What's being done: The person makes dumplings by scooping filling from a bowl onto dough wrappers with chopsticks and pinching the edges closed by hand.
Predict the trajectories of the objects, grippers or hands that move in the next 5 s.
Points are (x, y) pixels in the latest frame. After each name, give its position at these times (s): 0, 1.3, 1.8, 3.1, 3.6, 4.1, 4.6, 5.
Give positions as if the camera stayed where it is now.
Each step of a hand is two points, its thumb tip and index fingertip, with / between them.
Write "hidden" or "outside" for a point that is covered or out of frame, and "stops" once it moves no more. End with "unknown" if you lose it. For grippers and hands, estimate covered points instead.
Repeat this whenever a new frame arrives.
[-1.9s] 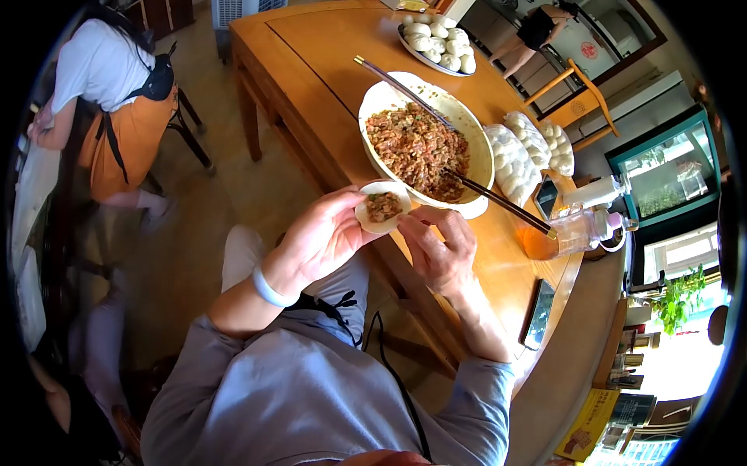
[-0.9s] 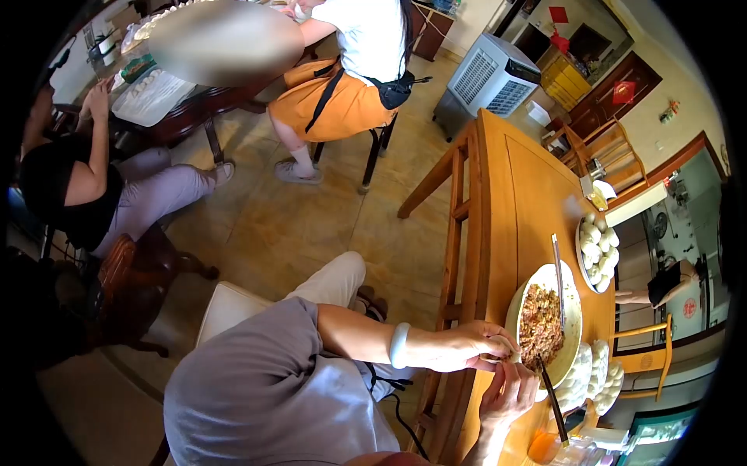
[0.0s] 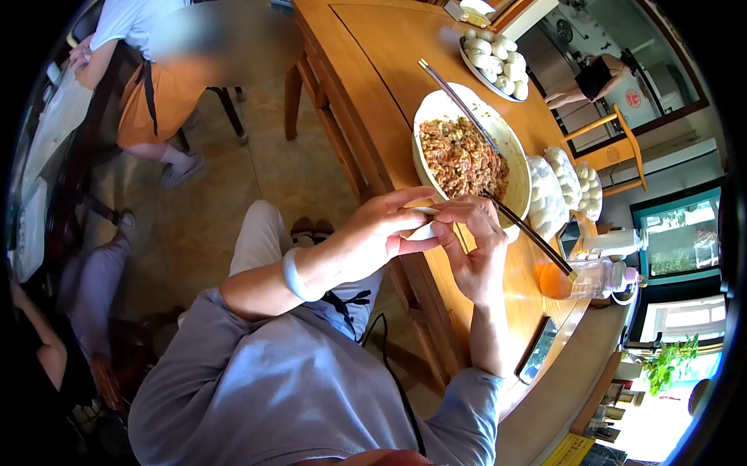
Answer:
left hand: (419, 212)/(439, 193) (415, 210)/(441, 201) (416, 207)/(442, 202) (414, 202)/(445, 209) (400, 184)/(438, 194) (407, 191)/(439, 201) stops
right hand: (438, 226)/(443, 215) (441, 230)/(442, 218) (447, 226)/(446, 220) (443, 235)/(445, 223) (452, 238)/(463, 210) (444, 230)/(449, 216) stops

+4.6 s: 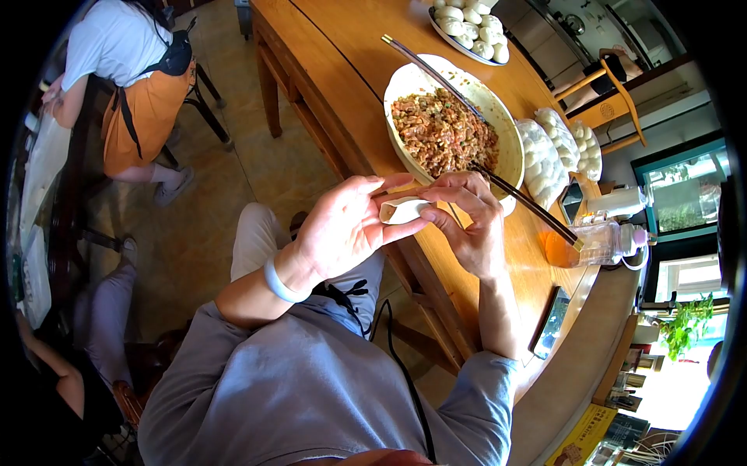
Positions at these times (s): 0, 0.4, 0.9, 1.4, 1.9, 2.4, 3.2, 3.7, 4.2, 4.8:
meat-filled dumpling: (404, 210) (405, 209) (403, 203) (403, 211) (403, 210) (404, 211) (407, 207) (404, 209) (404, 215) (386, 229)
left hand: (373, 175)/(418, 180) (377, 174)/(417, 179) (369, 174)/(413, 177) (374, 178)/(416, 182) (374, 177)/(416, 182) (372, 177)/(416, 182) (375, 178)/(418, 180) (373, 180)/(415, 182) (391, 185)/(415, 188) (381, 194)/(413, 192)
right hand: (426, 212)/(429, 196) (430, 209)/(431, 196) (431, 217)/(437, 188) (426, 215)/(430, 196) (432, 210)/(434, 190) (429, 218)/(429, 194) (438, 198)/(437, 193) (437, 206)/(437, 194) (421, 216)/(426, 202) (405, 226)/(392, 214)

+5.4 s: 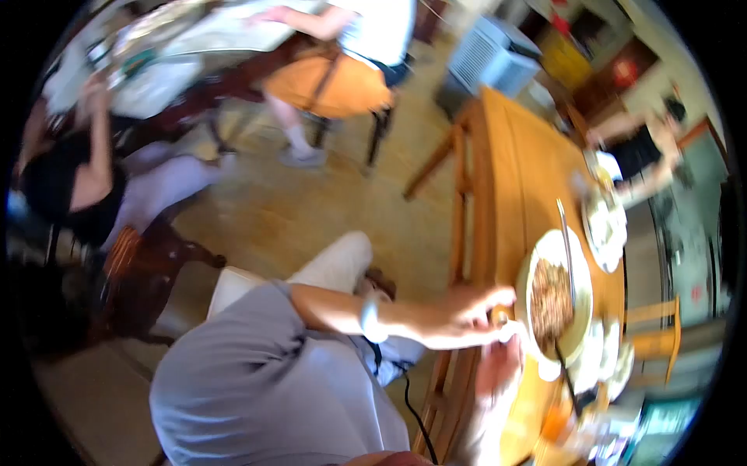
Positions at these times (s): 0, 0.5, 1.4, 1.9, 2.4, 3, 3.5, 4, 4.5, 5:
meat-filled dumpling: (504, 323) (499, 335) (511, 334) (514, 334) (513, 332) (508, 334) (508, 339) (516, 335) stops
left hand: (497, 333)/(509, 292) (506, 352)/(528, 301) (501, 343)/(514, 329) (504, 338)/(512, 330) (502, 332)/(511, 324) (510, 349)/(536, 293) (519, 351)/(545, 304) (527, 340)/(548, 311) (519, 339)/(546, 307) (512, 291)/(531, 283)

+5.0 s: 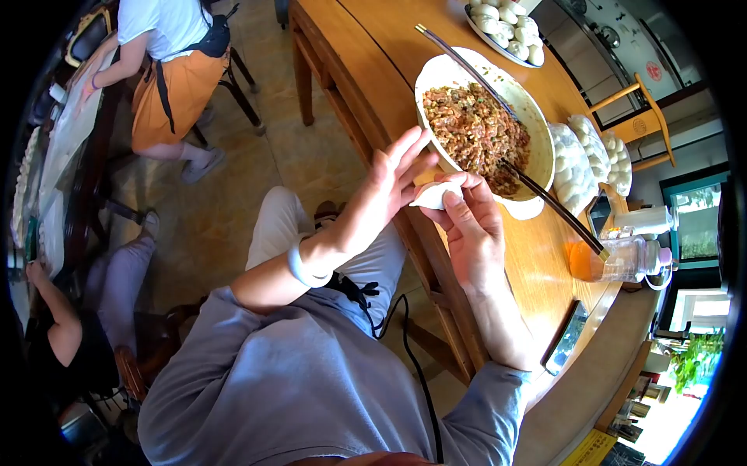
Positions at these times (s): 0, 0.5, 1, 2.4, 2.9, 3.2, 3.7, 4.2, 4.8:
meat-filled dumpling: (437, 195) (426, 210) (423, 213) (428, 218) (421, 229) (424, 223) (406, 222) (398, 216) (428, 209)
left hand: (374, 159)/(421, 128) (372, 143)/(442, 170) (383, 152)/(443, 179) (389, 153)/(444, 189) (399, 160)/(451, 195) (396, 162)/(451, 198) (374, 158)/(424, 189) (369, 151)/(418, 185) (384, 146)/(443, 172)
right hand: (454, 194)/(448, 178) (432, 210)/(435, 198) (440, 210)/(439, 198) (447, 213)/(445, 197) (430, 225)/(430, 215) (429, 231)/(428, 213) (403, 239)/(414, 207) (406, 226)/(418, 199) (433, 211)/(431, 191)

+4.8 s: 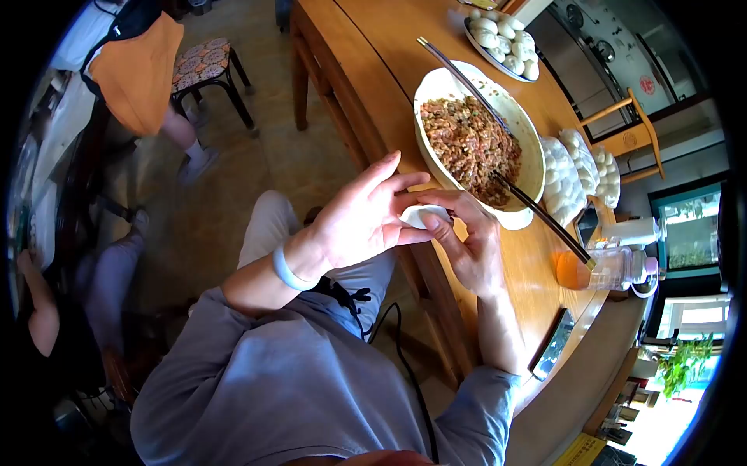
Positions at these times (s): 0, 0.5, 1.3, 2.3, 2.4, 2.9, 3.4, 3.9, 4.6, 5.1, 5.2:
meat-filled dumpling: (425, 217) (421, 220) (434, 215) (430, 232) (428, 232) (422, 238) (427, 230) (421, 235) (424, 232) (413, 228) (409, 230)
left hand: (385, 156)/(439, 182) (449, 235)/(434, 164) (411, 179)/(441, 164) (408, 169)/(455, 209) (407, 168)/(456, 209) (407, 165)/(448, 206) (405, 162)/(451, 205) (402, 167)/(446, 197) (393, 165)/(444, 211) (395, 170)/(442, 201) (394, 172)/(439, 204)
right hand: (429, 218)/(428, 199) (444, 211)/(429, 199) (434, 228)/(443, 196) (425, 246)/(428, 183) (428, 239)/(429, 181) (421, 241)/(417, 198) (414, 263)/(429, 182) (418, 249)/(419, 190) (417, 255)/(428, 183) (421, 239)/(424, 185) (420, 239)/(420, 186)

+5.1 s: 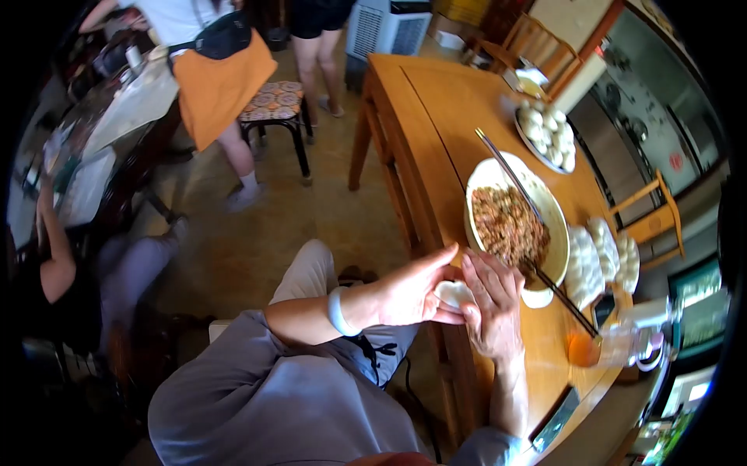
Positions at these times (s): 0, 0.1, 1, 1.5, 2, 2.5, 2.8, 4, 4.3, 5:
meat-filled dumpling: (455, 295) (451, 296) (432, 313) (430, 312) (413, 312) (386, 258) (303, 141) (112, 97) (111, 108) (94, 105)
left hand: (449, 246)/(481, 276) (447, 247)/(478, 279) (438, 258)/(467, 289) (435, 259)/(468, 290) (413, 259)/(437, 292) (393, 215)/(403, 244) (266, 133)/(300, 157) (67, 286)/(84, 277) (66, 247)/(84, 243) (67, 224)/(83, 221)
right hand: (462, 304)/(470, 261) (461, 304)/(466, 262) (433, 310)/(433, 299) (427, 313)/(426, 303) (408, 316)/(406, 291) (376, 272)/(374, 244) (301, 150)/(303, 139) (107, 104)/(110, 100) (111, 110)/(111, 107) (93, 108)/(95, 104)

